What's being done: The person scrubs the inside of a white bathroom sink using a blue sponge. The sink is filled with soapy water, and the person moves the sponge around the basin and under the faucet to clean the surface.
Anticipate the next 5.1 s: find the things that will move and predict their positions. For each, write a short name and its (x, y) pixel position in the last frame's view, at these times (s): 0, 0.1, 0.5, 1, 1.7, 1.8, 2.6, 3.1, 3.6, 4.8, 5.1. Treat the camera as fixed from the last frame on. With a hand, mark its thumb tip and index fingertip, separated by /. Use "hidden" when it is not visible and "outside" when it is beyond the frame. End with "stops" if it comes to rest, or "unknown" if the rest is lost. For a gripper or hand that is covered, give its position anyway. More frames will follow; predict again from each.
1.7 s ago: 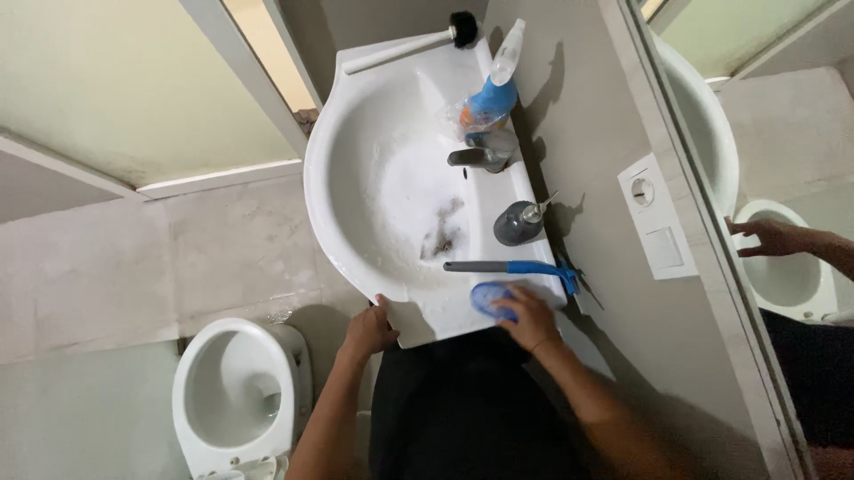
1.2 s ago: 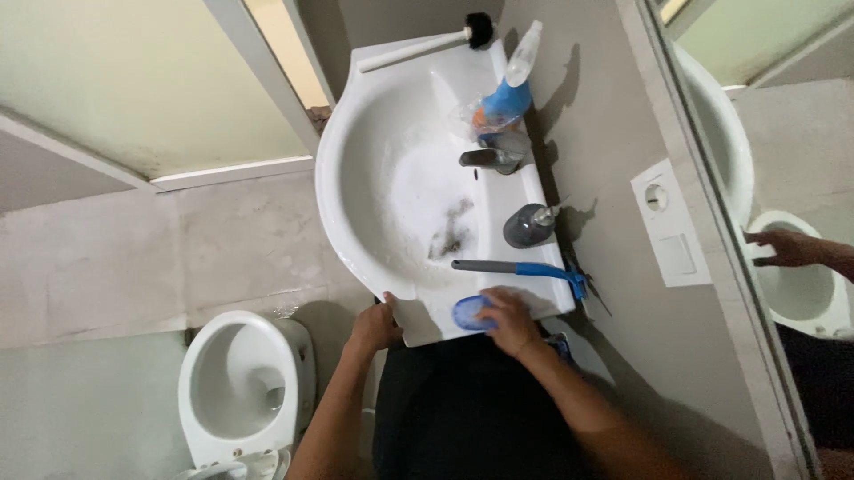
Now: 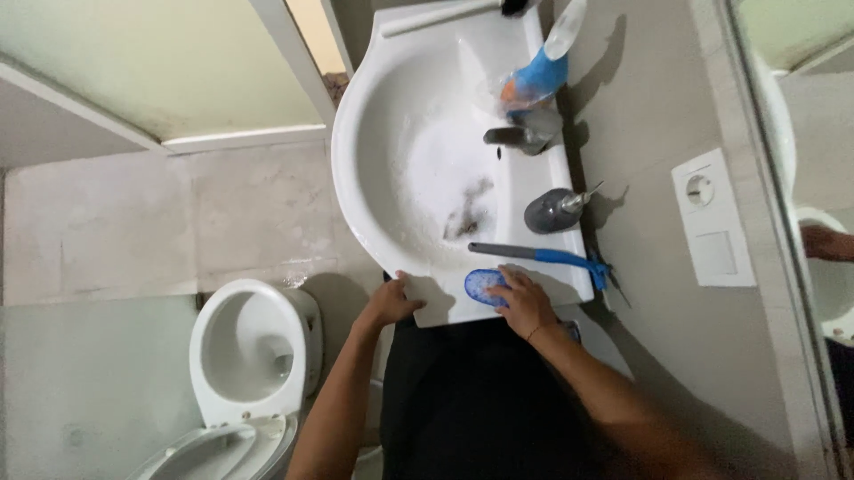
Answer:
blue oval scrub sponge: (487, 287) (466, 292) (445, 294) (497, 300) (516, 280) (509, 285) (499, 290) (490, 295) (491, 295) (487, 298) (517, 282)
left hand: (421, 302)/(402, 278) (420, 293)/(403, 279) (415, 282)/(398, 279) (417, 296)/(398, 277) (425, 294)/(395, 279) (426, 291)/(396, 279) (407, 294)/(400, 285) (406, 290)/(401, 283) (407, 289)/(402, 283) stops
right hand: (495, 311)/(486, 294) (479, 312)/(468, 294) (462, 309)/(451, 294) (506, 320)/(509, 307) (520, 303)/(524, 291) (512, 309)/(514, 296) (502, 312)/(502, 301) (504, 316)/(499, 302) (503, 318)/(499, 302) (503, 314)/(500, 301) (530, 295)/(524, 291)

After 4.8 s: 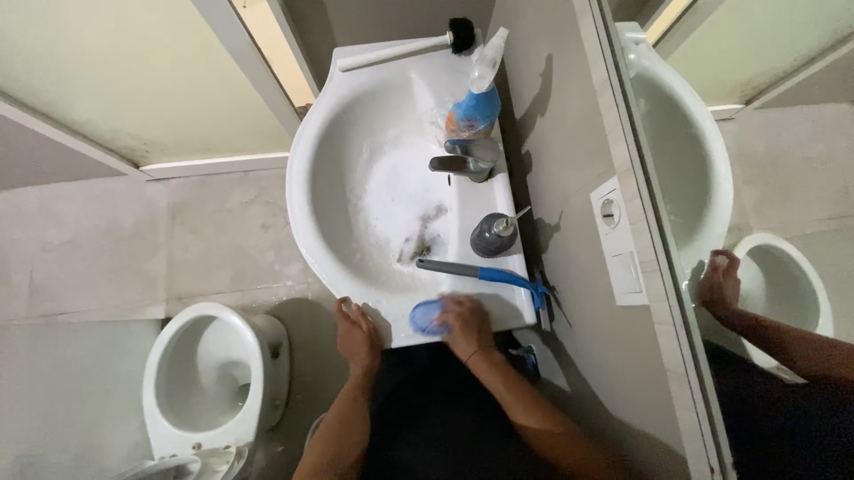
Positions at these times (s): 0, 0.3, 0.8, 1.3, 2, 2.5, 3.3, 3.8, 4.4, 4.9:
blue oval scrub sponge: (430, 317) (461, 302) (469, 300) (454, 302) (435, 319) (462, 298) (466, 307) (378, 282) (454, 312) (461, 315)
left hand: (353, 306)/(346, 300) (355, 305)/(347, 300) (356, 305)/(347, 299) (357, 306)/(347, 300) (350, 335)/(346, 325) (370, 320)/(346, 311) (384, 312)/(345, 303) (364, 320)/(347, 308) (361, 326)/(347, 340) (443, 277)/(452, 254)
right hand: (445, 334)/(443, 320) (473, 315)/(467, 311) (464, 324)/(473, 309) (456, 327)/(460, 311) (447, 338)/(444, 324) (462, 323)/(464, 310) (466, 335)/(467, 317) (381, 305)/(380, 287) (451, 338)/(452, 319) (463, 336)/(462, 318)

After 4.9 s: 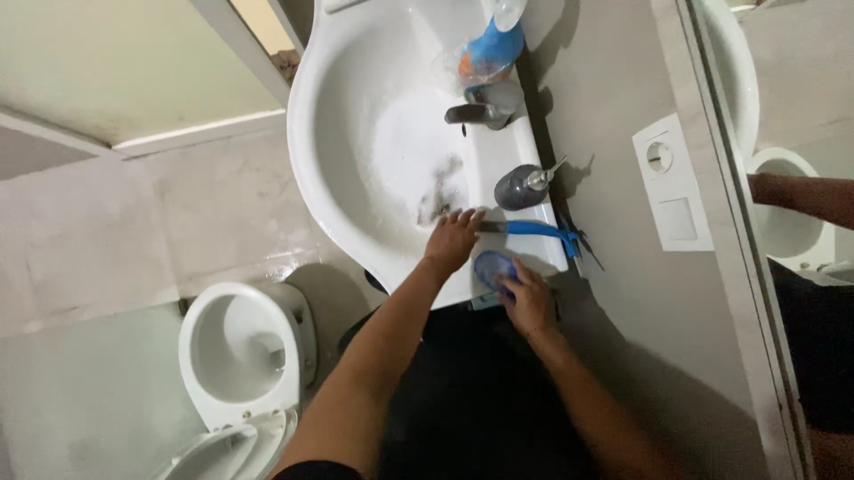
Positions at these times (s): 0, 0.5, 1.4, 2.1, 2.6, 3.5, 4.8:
blue oval scrub sponge: (495, 272) (504, 266) (527, 231) (527, 225) (521, 217) (519, 215) (521, 246)
blue and grey squeegee: (523, 228) (510, 230) (491, 255) (498, 133) (498, 147) (491, 142) (491, 142)
left hand: (473, 237)/(480, 212) (454, 241)/(461, 225) (428, 238)/(433, 226) (457, 171)/(456, 147) (451, 171)/(462, 151) (347, 282)/(351, 283) (387, 303)/(381, 305)
right hand: (499, 292)/(497, 275) (505, 290)/(504, 270) (528, 248)/(537, 237) (511, 245)/(526, 226) (512, 242)/(521, 221) (509, 240)/(515, 223) (512, 272)/(519, 255)

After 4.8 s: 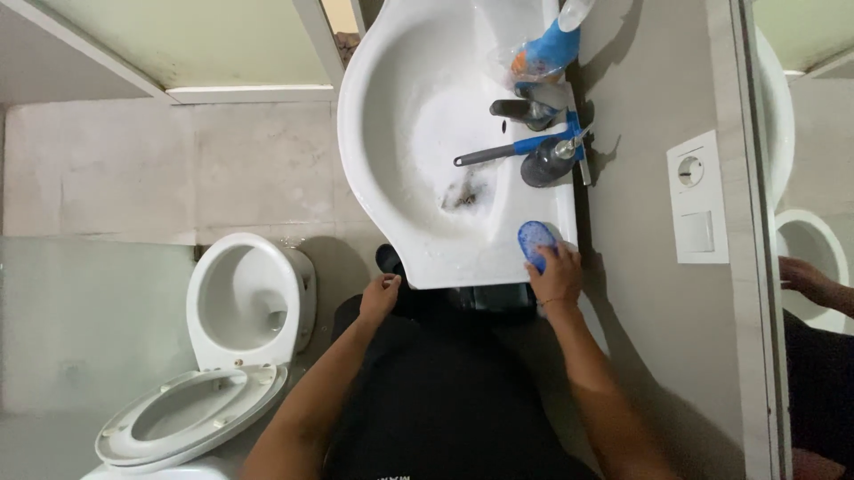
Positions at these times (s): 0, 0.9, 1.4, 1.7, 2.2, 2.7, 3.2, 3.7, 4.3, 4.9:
blue oval scrub sponge: (538, 244) (528, 245) (496, 245) (527, 227) (466, 221) (430, 165) (415, 118) (447, 76) (410, 136) (423, 193)
left hand: (398, 276)/(391, 279) (414, 268)/(395, 258) (413, 268)/(394, 258) (412, 268)/(394, 258) (386, 217)/(377, 222) (357, 173)/(358, 193) stops
right hand: (524, 267)/(535, 252) (519, 265)/(530, 253) (500, 263)/(495, 244) (521, 249)/(522, 235) (462, 236)/(463, 225) (426, 182)/(429, 170) (407, 132)/(413, 118) (431, 81)/(449, 73) (404, 152)/(408, 138) (429, 209)/(427, 195)

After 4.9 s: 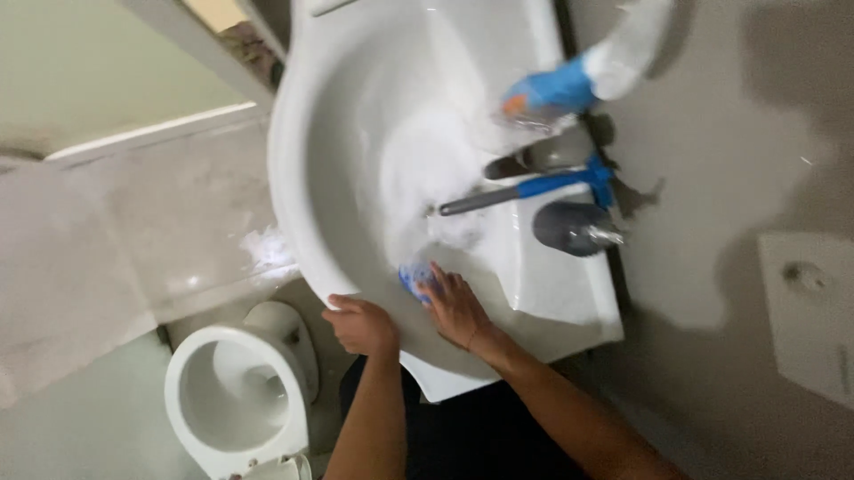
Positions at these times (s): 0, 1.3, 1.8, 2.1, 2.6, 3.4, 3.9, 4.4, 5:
blue oval scrub sponge: (418, 283) (588, 296) (596, 311) (496, 354) (513, 350) (528, 332) (577, 311) (565, 293) (563, 317)
left hand: (332, 298)/(332, 307) (398, 334)/(360, 322) (419, 347)/(386, 332) (413, 348)/(386, 339) (405, 360)/(398, 352) (411, 351)/(401, 345) (409, 324)/(384, 330) (409, 327)/(382, 334) (413, 327)/(379, 336)
right hand: (430, 302)/(423, 284) (563, 312)/(570, 293) (566, 324)/(571, 305) (495, 372)/(477, 367) (512, 366)/(498, 361) (531, 354)/(515, 349) (562, 335)/(558, 315) (547, 323)/(543, 300) (556, 342)/(549, 316)

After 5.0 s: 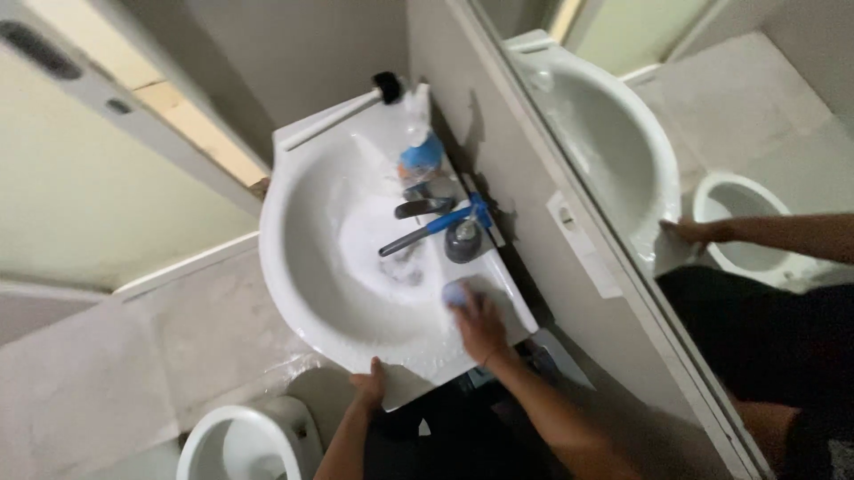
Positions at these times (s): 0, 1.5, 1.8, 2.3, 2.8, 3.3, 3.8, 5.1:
blue oval scrub sponge: (459, 297) (454, 298) (405, 321) (363, 315) (317, 254) (370, 255) (377, 227) (359, 218)
left hand: (377, 358)/(355, 376) (375, 361)/(361, 376) (372, 365)/(365, 384) (286, 384)/(293, 400) (199, 337)/(214, 346) (253, 183)/(259, 196) (285, 165)/(281, 167) (273, 150)/(283, 168)
right hand: (456, 316)/(451, 300) (450, 320)/(444, 309) (407, 342)/(399, 336) (367, 327)/(361, 318) (313, 270)/(317, 257) (356, 263)/(362, 255) (367, 228)/(377, 217) (345, 218)/(367, 211)

